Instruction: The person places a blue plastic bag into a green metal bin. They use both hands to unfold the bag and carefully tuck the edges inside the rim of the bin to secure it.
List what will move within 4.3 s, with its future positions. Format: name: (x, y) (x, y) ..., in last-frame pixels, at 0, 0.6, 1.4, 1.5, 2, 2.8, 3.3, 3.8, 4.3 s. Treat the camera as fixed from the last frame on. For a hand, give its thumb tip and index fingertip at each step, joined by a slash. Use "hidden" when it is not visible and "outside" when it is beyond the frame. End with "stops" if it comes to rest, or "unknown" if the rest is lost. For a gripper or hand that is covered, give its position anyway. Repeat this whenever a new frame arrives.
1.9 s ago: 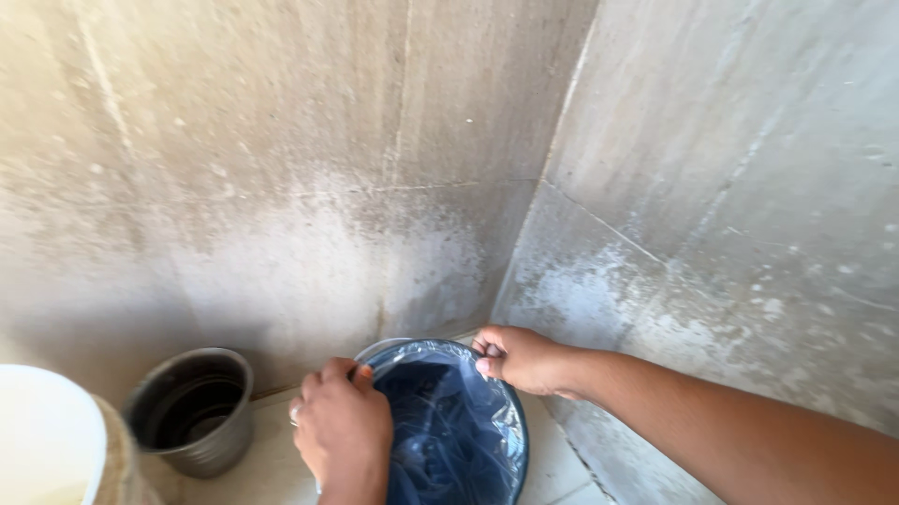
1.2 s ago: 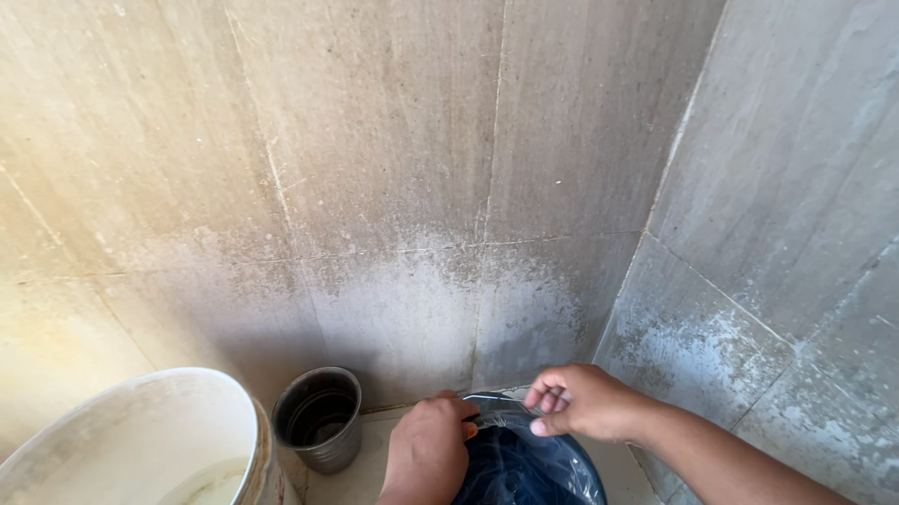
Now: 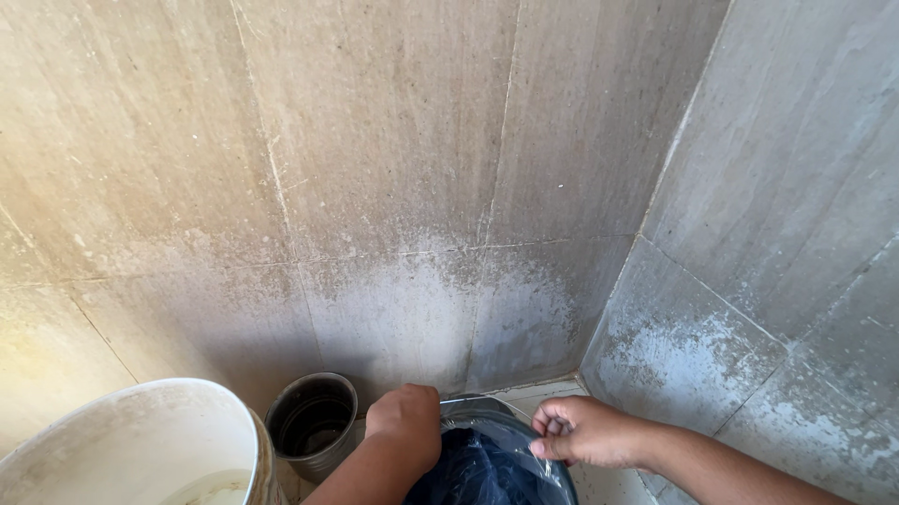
blue plastic bag: (487, 470) (496, 463) (509, 450) (515, 447) (527, 444) (551, 434) (556, 436) (550, 420) (548, 427)
round green metal bin: (486, 477) (496, 473) (509, 460) (514, 457) (526, 454) (550, 444) (555, 443) (547, 431) (549, 437)
left hand: (420, 440)/(421, 417) (450, 413)/(444, 397) (421, 458)/(416, 412) (421, 453)/(425, 411) (435, 438)/(440, 406) (463, 445)/(464, 372) (481, 447)/(482, 372) (482, 443)/(447, 372) (475, 438)/(458, 383)
right hand: (531, 446)/(536, 439) (528, 421)/(533, 413) (569, 417)/(564, 404) (573, 416)/(567, 407) (580, 411)/(578, 395) (612, 371)/(584, 384) (560, 397)/(568, 393) (589, 393)/(600, 397) (561, 407)/(563, 414)

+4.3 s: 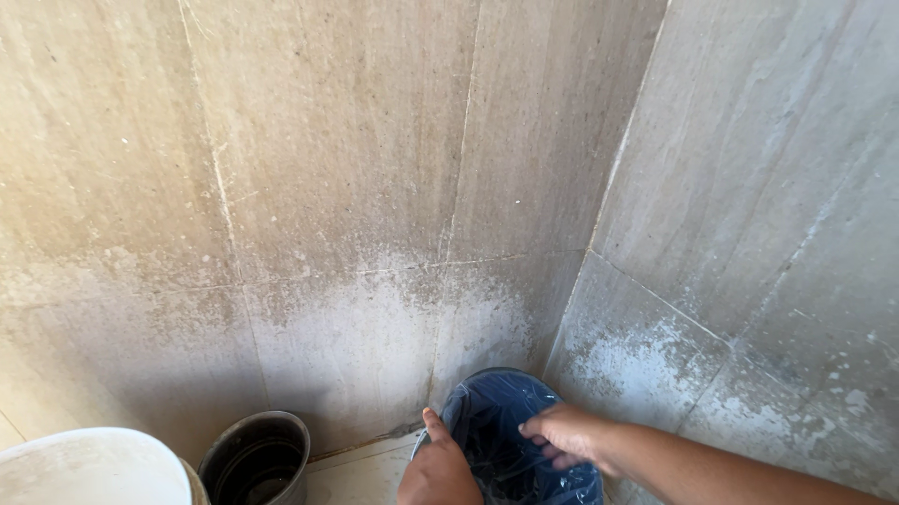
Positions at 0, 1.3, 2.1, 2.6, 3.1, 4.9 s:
blue plastic bag: (513, 446) (515, 450) (510, 450) (493, 446) (491, 457) (468, 466)
round green metal bin: (514, 456) (513, 466) (510, 465) (494, 465) (492, 477) (468, 489)
left hand: (439, 466)/(419, 408) (437, 483)/(435, 385) (419, 488)/(430, 390) outside/(395, 415) outside/(390, 430) outside/(354, 480)
right hand: (526, 423)/(527, 431) outside outside outside outside outside

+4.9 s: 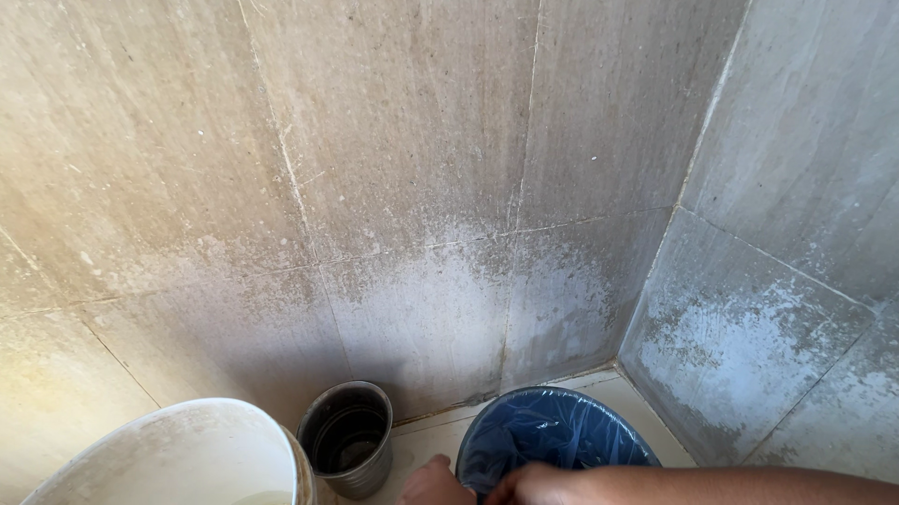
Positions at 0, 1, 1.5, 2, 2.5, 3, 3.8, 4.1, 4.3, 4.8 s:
blue plastic bag: (556, 446) (554, 454) (553, 459) (549, 455) (542, 468) (574, 463) (546, 450) (533, 446) (527, 448) (547, 447)
round green metal bin: (558, 469) (561, 469) (562, 473) (558, 473) (565, 474) (573, 470) (550, 460) stops
left hand: (462, 491)/(441, 454) (453, 472)/(458, 439) (452, 478)/(461, 442) (454, 469)/(459, 433) (455, 471)/(459, 433) (485, 442)/(485, 405) (602, 420)/(613, 433) (578, 431)/(587, 449) (578, 430)/(593, 451) (595, 446)/(598, 461)
right hand: (516, 504)/outside (529, 451)/(513, 454) (536, 459)/(507, 456) (558, 479)/(503, 465) (566, 435)/(565, 440) (606, 404)/(580, 405) (678, 449)/(633, 420) (691, 448)/(641, 419) (675, 444)/(632, 417) (671, 441)/(637, 424)

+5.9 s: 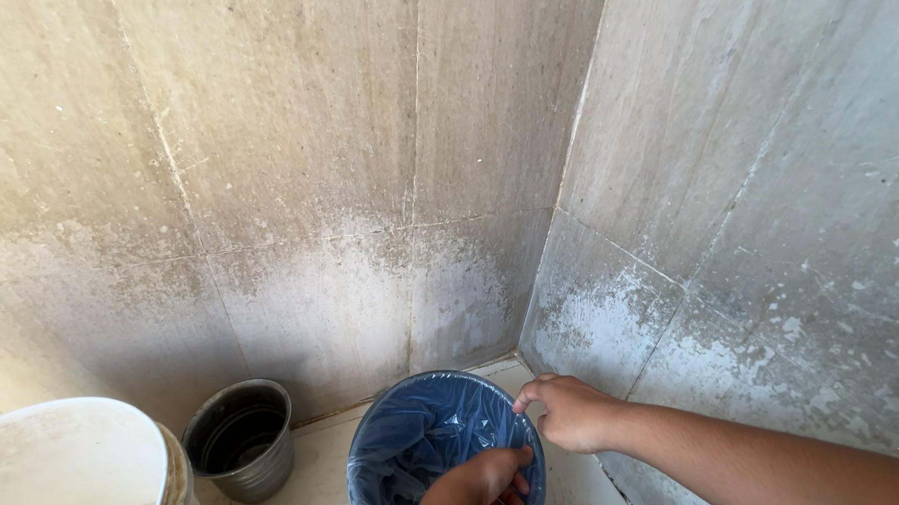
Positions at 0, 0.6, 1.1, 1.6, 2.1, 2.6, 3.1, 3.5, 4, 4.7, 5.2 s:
blue plastic bag: (442, 442) (429, 445) (432, 441) (428, 439) (444, 441) (445, 438) (449, 434) (451, 438) (446, 437) (461, 432) (466, 430)
round green metal bin: (445, 456) (441, 456) (438, 452) (444, 449) (447, 448) (446, 445) (448, 442) (449, 444) (449, 444) (459, 444) (461, 441)
left hand: (531, 453)/(523, 491) (462, 377)/(481, 411) (457, 392)/(471, 433) (431, 384)/(473, 404) (409, 400)/(444, 403) (402, 417)/(437, 410) (408, 411)/(409, 401) (429, 390)/(443, 386) (360, 410)/(369, 392) (356, 468)/(353, 426) (356, 465)/(352, 426)
right hand: (551, 423)/(520, 413) (534, 455)/(515, 395) (530, 460)/(513, 396) (534, 465)/(502, 389) (540, 471)/(500, 387) (540, 469)/(502, 388) (540, 466)/(500, 390) (500, 431)/(507, 388) (452, 364)/(434, 388) (432, 411)/(402, 410) (439, 409)/(410, 413)

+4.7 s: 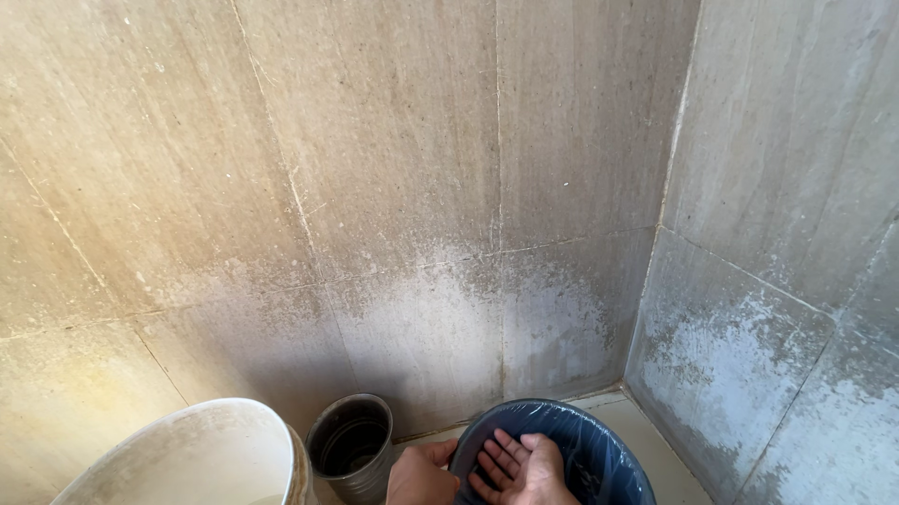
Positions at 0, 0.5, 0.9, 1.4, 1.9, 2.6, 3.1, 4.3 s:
left hand: (449, 484)/(447, 444) (450, 482)/(447, 444) (450, 484)/(447, 447) (449, 475)/(444, 445) outside (436, 483)/(440, 446) (445, 486)/(431, 450) (438, 500)/(436, 447)
right hand: (524, 437)/(494, 434) (532, 437)/(503, 438) (508, 456)/(488, 475) (491, 444)/(474, 467) (475, 456)/(461, 493) (474, 463)/(460, 499) (483, 448)/(476, 487) (475, 465)/(466, 496)

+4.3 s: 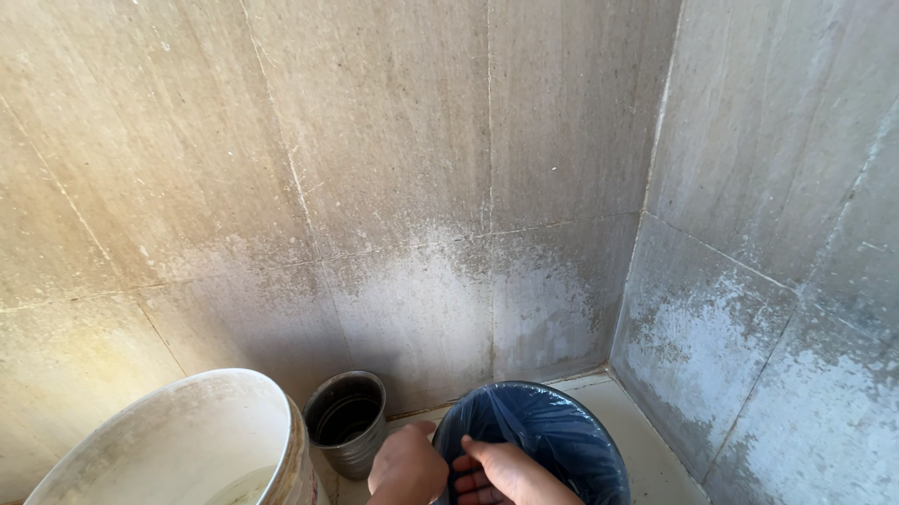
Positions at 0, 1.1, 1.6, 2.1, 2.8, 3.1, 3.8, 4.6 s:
round green metal bin: (531, 460) (535, 449) (539, 452) (542, 449) (539, 450) (546, 452) (542, 457) (552, 449)
left hand: (427, 468)/(427, 422) (433, 452)/(441, 417) (434, 457)/(433, 418) (434, 458)/(441, 416) (443, 452)/(444, 410) (449, 463)/(446, 421) (460, 446)/(457, 427) (471, 444)/(467, 424)
right hand: (464, 440)/(455, 469) (483, 411)/(457, 437) (481, 411)/(464, 449) (478, 427)/(466, 460) (466, 442)/(462, 477) (476, 442)/(487, 491) (540, 461)/(519, 445) (524, 483)/(519, 458)

